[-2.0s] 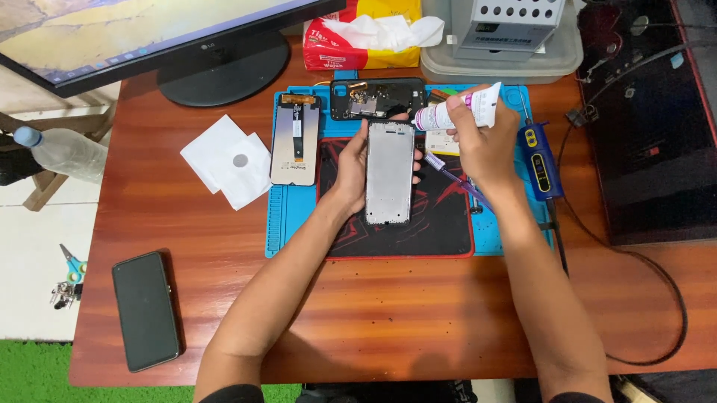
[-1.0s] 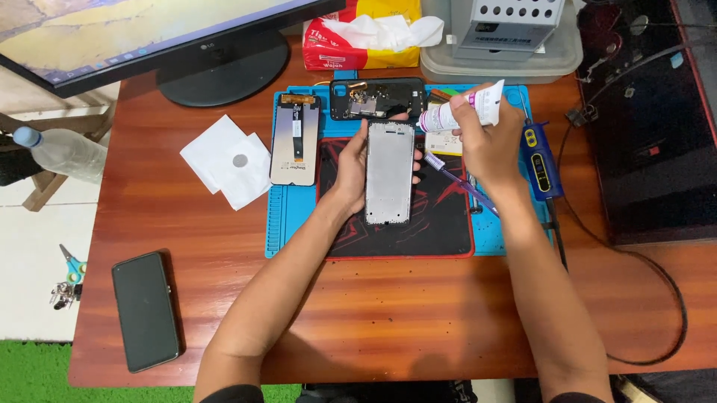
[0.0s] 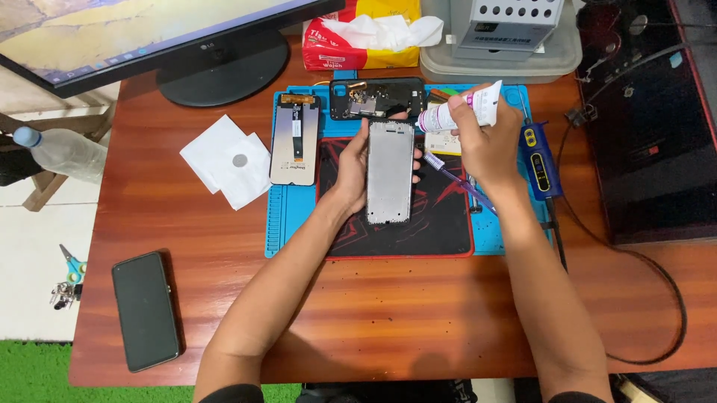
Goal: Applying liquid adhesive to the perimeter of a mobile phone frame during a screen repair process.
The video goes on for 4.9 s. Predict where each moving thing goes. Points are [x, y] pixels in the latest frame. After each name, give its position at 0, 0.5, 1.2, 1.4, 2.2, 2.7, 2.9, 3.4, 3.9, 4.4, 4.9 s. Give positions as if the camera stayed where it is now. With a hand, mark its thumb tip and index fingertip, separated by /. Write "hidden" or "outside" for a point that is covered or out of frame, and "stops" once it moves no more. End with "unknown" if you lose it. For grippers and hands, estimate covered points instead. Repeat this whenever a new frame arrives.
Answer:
silver and black phone frame: [390, 171] [389, 172] [389, 172] [390, 172] [391, 170] [384, 165] [372, 158] stops
white and purple glue tube: [458, 111] [458, 111] [458, 113] [459, 110] [457, 111] [458, 108] [463, 93] [426, 125] stops
left hand: [364, 117]/[407, 115] [364, 118]/[406, 116] [364, 118]/[407, 115] [364, 118]/[407, 115] [364, 116]/[407, 114] [349, 117]/[391, 107] [328, 117]/[365, 101] [320, 116]/[365, 104] [325, 118]/[357, 95] [323, 117]/[363, 96] [329, 120]/[361, 95]
right hand: [456, 99]/[453, 106] [457, 99]/[453, 106] [456, 103]/[454, 109] [457, 101]/[455, 106] [456, 101]/[452, 108] [459, 98]/[455, 97] [463, 87]/[457, 69] [407, 120]/[412, 106] stops

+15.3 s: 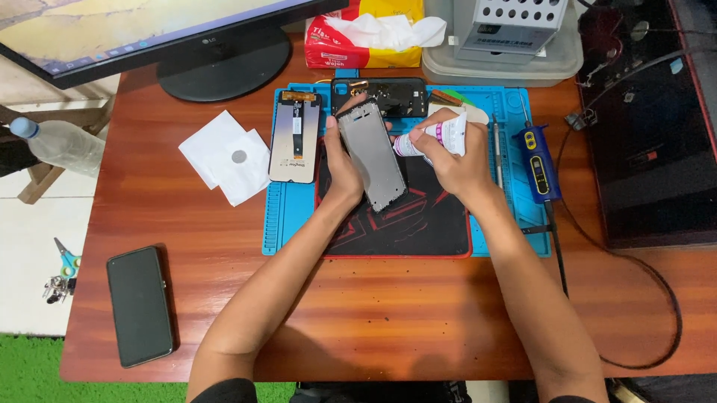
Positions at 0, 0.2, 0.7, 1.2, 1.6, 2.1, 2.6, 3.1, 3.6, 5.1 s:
silver and black phone frame: [371, 153] [371, 154] [370, 154] [370, 153] [369, 154] [369, 154] [368, 152] [366, 152] [364, 152] [357, 150]
left hand: [324, 118]/[361, 96] [326, 117]/[356, 93] [324, 117]/[360, 95] [321, 117]/[361, 96] [321, 115]/[358, 94] [323, 115]/[354, 92] [321, 117]/[357, 94] [313, 110]/[369, 104] [311, 111]/[367, 107] [302, 110]/[355, 105]
right hand: [415, 130]/[416, 129] [415, 132]/[415, 130] [416, 132]/[417, 130] [416, 133]/[417, 131] [415, 134]/[417, 133] [415, 134]/[415, 134] [415, 132]/[414, 132] [413, 136]/[413, 137] [412, 138]/[410, 141] [406, 142]/[408, 145]

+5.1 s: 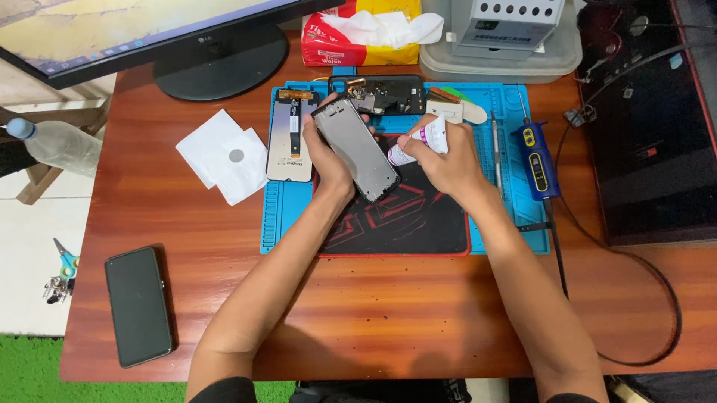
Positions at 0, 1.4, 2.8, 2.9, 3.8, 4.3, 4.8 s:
left hand: [299, 109]/[353, 103] [291, 107]/[337, 97] [284, 109]/[327, 92] stops

